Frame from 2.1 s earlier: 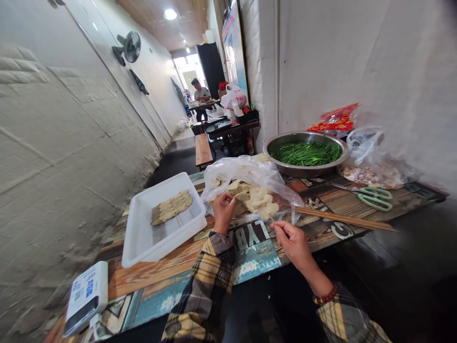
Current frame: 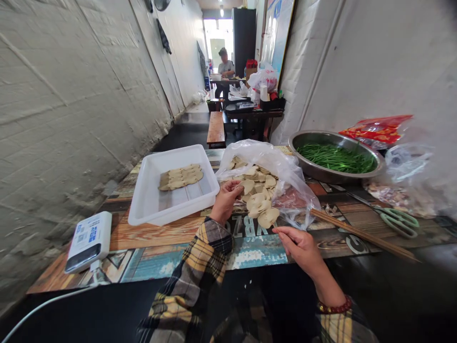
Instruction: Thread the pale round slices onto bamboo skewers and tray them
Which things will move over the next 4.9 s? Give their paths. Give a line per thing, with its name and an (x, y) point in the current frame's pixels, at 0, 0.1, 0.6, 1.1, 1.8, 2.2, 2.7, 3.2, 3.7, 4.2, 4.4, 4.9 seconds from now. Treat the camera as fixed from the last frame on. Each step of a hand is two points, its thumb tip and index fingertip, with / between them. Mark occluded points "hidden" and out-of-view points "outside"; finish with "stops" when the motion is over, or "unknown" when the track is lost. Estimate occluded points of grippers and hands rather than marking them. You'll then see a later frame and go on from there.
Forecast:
left hand: (245, 186)/(242, 184) (245, 186)/(241, 184) (245, 187)/(242, 184) (248, 188)/(244, 185) (249, 191)/(246, 186) (252, 193)/(248, 187) (250, 192)/(245, 187) (250, 192)/(246, 189) (248, 189)/(247, 191) stops

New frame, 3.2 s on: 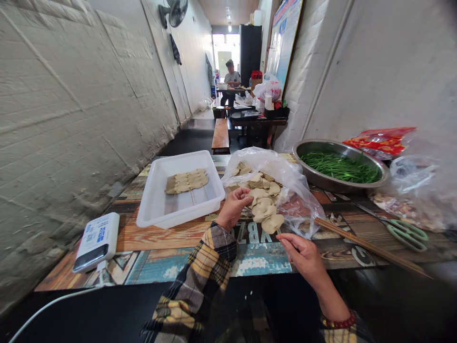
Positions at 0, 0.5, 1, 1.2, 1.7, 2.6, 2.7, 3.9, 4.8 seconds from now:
bamboo skewer with pale round slices: (266, 212) (266, 213) (265, 213) (265, 213) (265, 214) (267, 213) (266, 213) (266, 210) (265, 196)
left hand: (255, 198)/(252, 195) (253, 195)/(252, 197) (255, 196)/(253, 198) (254, 196)/(253, 198) (254, 196)/(253, 199) (256, 196)/(256, 197) (257, 196)/(256, 197) (257, 198)/(252, 199) (252, 190)/(264, 193)
right hand: (282, 240)/(276, 240) (282, 242)/(277, 240) (283, 242)/(276, 240) (283, 243)/(276, 240) (283, 243)/(276, 239) (283, 240)/(277, 239) (282, 240)/(277, 239) (280, 238)/(274, 238) (271, 224)/(265, 222)

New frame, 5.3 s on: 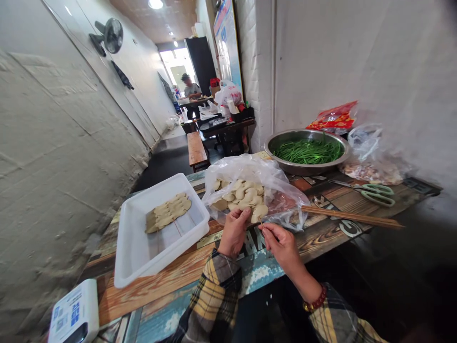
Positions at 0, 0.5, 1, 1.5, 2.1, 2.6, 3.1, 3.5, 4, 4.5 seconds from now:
bamboo skewer with pale round slices: (255, 205) (254, 207) (255, 208) (256, 209) (255, 210) (249, 213) stops
left hand: (251, 209)/(252, 207) (253, 209)/(254, 207) (255, 211)/(256, 211) (248, 207)/(255, 207) (247, 208)/(247, 210) (235, 205)/(232, 206) (230, 203)/(227, 206) (231, 203)/(228, 203) (231, 204)/(227, 207) (226, 202)/(230, 199)
right hand: (263, 230)/(257, 229) (261, 230)/(256, 232) (262, 229)/(258, 234) (264, 229)/(260, 234) (262, 230)/(259, 235) (259, 234)/(257, 241) stops

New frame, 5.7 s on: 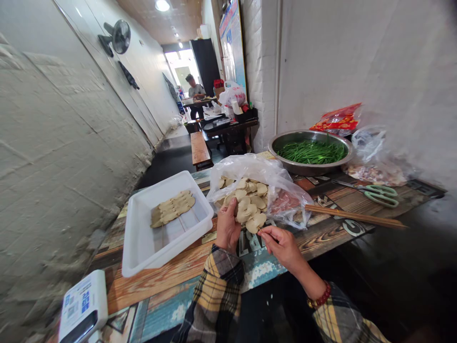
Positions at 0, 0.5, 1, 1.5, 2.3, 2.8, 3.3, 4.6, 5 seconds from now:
bamboo skewer with pale round slices: (250, 212) (249, 213) (248, 213) (249, 213) (258, 203) (259, 203) (245, 202) (250, 215) (251, 216)
left hand: (238, 198)/(239, 195) (237, 198)/(240, 196) (236, 198)/(238, 196) (238, 199)/(238, 197) (248, 202)/(253, 201) (252, 203)/(254, 204) unknown
right hand: (262, 233)/(258, 238) (260, 236)/(256, 237) (260, 236)/(257, 241) (260, 234)/(258, 241) (268, 226)/(264, 229) (269, 226)/(264, 229) (261, 232)/(258, 231) (259, 231)/(260, 238) (256, 230)/(262, 241)

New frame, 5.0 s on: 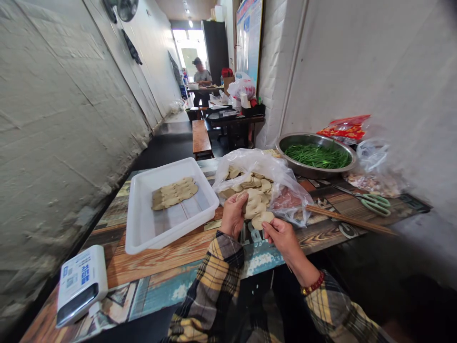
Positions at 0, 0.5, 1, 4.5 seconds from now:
bamboo skewer with pale round slices: (257, 208) (258, 206) (259, 202) (162, 200)
left hand: (251, 195)/(248, 197) (250, 192)/(252, 192) (261, 200)/(259, 195) (246, 195)/(249, 195)
right hand: (261, 221)/(264, 233) (263, 219)/(265, 230) (264, 215)/(266, 225) (182, 216)/(176, 217)

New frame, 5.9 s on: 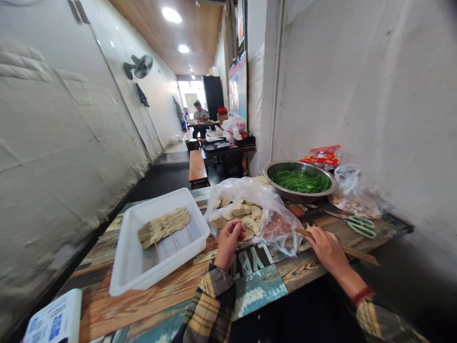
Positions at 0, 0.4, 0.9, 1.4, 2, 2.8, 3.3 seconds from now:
bundle of bamboo skewers: (337, 247) (304, 246) (303, 245) (340, 246) (338, 243) stops
single bare bamboo skewer: hidden hidden hidden (259, 240) (263, 238) (250, 238) (257, 231)
left hand: (242, 223)/(242, 223) (256, 236)/(255, 236) (258, 242)/(259, 247) (229, 220)/(229, 227) (248, 226)/(245, 232) (226, 220)/(226, 216) (237, 205)/(236, 202)
right hand: (306, 237)/(305, 233) (270, 241)/(269, 239) (268, 243)/(274, 249) (300, 236)/(301, 238) (282, 237)/(278, 225) (273, 246)/(264, 245) (274, 245)/(265, 244)

